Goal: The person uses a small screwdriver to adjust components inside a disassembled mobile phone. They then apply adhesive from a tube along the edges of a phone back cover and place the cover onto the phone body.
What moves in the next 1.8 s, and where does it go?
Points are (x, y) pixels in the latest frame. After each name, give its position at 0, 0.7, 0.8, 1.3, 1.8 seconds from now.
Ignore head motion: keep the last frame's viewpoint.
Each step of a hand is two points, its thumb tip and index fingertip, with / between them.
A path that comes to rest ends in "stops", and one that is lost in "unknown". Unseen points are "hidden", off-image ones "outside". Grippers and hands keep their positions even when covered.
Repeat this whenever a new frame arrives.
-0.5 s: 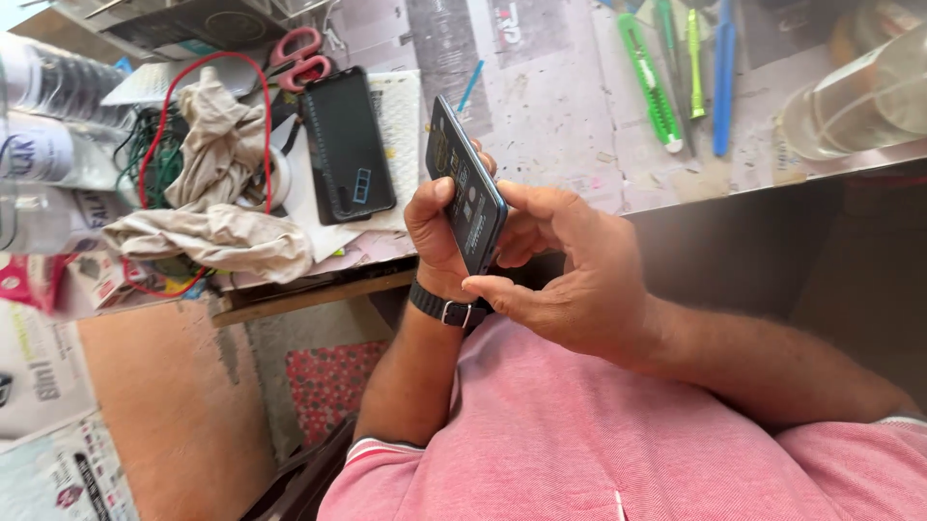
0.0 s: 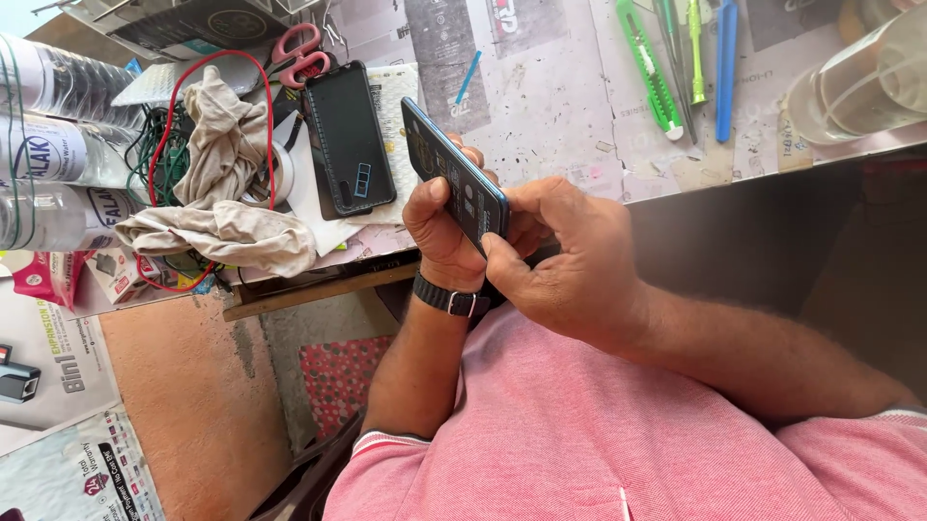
dark smartphone with gold-printed screen film: (455, 177) (485, 171) (500, 165) (506, 138) (537, 108)
left hand: (439, 185)/(453, 143) (476, 181)/(467, 135) (482, 162)/(474, 125) (515, 121)/(505, 92) (565, 96)/(534, 50)
right hand: (487, 235)/(504, 201) (561, 219)/(561, 208) (569, 213)/(568, 203) (610, 233)/(593, 214) (828, 240)/(684, 227)

